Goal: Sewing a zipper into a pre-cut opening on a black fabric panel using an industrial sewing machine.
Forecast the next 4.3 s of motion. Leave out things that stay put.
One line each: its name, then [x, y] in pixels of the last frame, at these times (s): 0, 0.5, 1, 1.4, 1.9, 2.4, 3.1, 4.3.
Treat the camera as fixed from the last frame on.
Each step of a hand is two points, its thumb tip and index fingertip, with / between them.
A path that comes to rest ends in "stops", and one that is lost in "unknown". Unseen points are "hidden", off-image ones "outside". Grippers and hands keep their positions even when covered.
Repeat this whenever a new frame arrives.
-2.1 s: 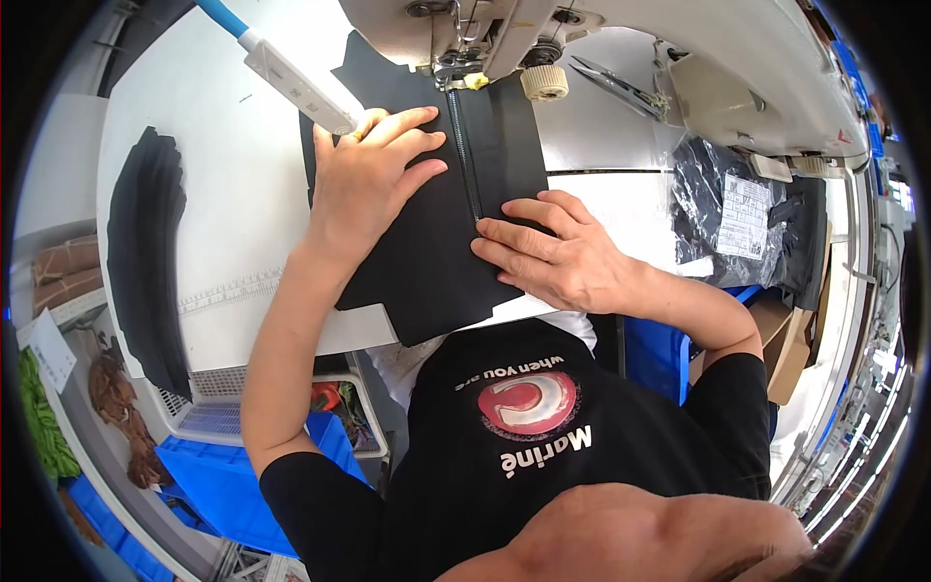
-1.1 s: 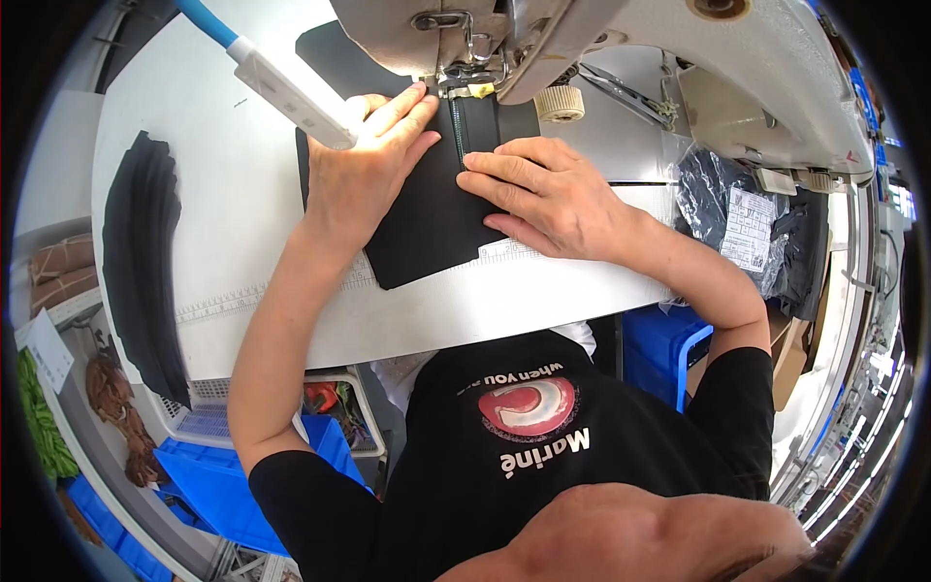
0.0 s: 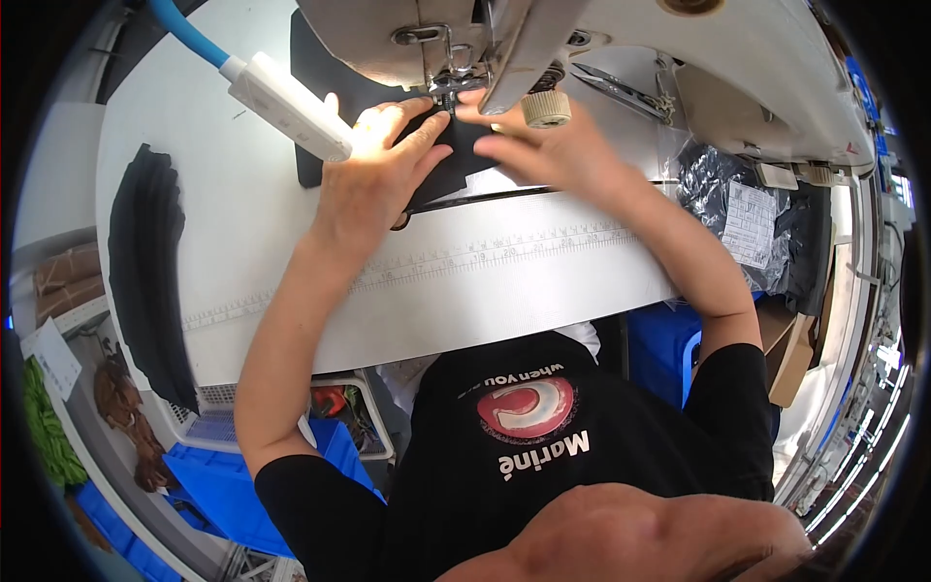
black fabric panel with zipper: [381, 95] [393, 87] [434, 135] [434, 135] [402, 139] [579, 130] [574, 122] [561, 171]
left hand: [442, 152]/[442, 121] [447, 148]/[441, 117] [519, 173]/[521, 137] [638, 98]/[649, 79] [485, 115]/[492, 103] [392, 150]/[415, 119] [426, 135]/[439, 116] [448, 132]/[429, 145]

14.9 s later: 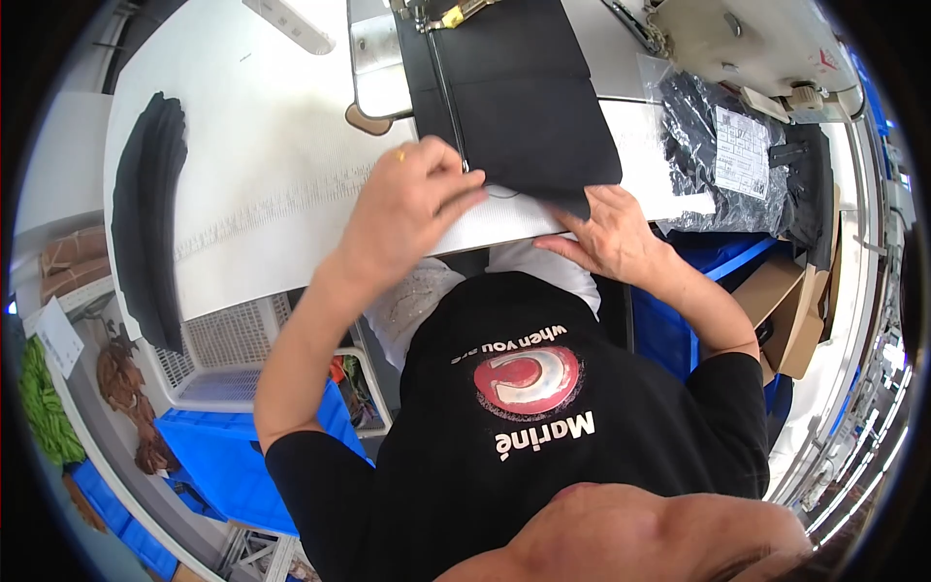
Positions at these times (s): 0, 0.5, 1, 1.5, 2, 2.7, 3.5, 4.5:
black fabric panel with zipper: [512, 99] [502, 139] [507, 115] [506, 108] [506, 87] [497, 66] [465, 62] [494, 65]
left hand: [474, 199]/[466, 179] [460, 243]/[483, 190] [470, 200]/[449, 177] [425, 100]/[414, 85] [436, 110]/[430, 69] [436, 114]/[431, 71] [428, 71]/[427, 46] [389, 72]/[403, 50]
right hand: [546, 244]/[543, 194] [481, 107]/[453, 76] [520, 208]/[471, 181] [517, 203]/[468, 175] [504, 168]/[464, 145] [484, 112]/[457, 84] [468, 60]/[468, 48] outside

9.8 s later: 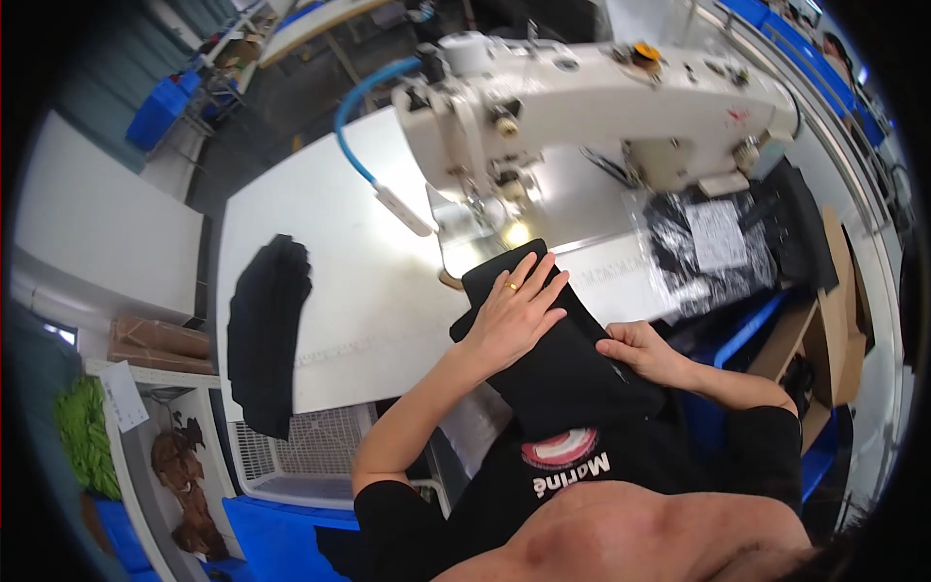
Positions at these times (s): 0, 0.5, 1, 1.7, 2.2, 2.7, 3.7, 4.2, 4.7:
black fabric panel with zipper: [560, 342] [581, 373] [566, 375] [560, 366] [319, 467] hidden hidden hidden hidden
black fabric panel with slot opening: hidden hidden hidden hidden hidden hidden [408, 392] [438, 375] [470, 325]
metal thread snips: [608, 166] [609, 156] [540, 269] [504, 264] [593, 141] [597, 143] [606, 147] stops
left hand: [558, 315]/[563, 273] [580, 370]/[583, 330] [569, 376]/[567, 339] [565, 359]/[567, 334] [306, 517]/[297, 515] [252, 372]/[245, 365] [448, 317]/[436, 333] [424, 313]/[409, 319] [472, 234]/[452, 244]
right hand: [597, 342]/[608, 360] [604, 161]/[611, 157] [544, 284]/[551, 256] [505, 277]/[502, 264] [593, 143]/[591, 127] [578, 204]/[568, 186] [447, 307]/[427, 252] [513, 221]/[516, 178] [501, 241]/[512, 185]

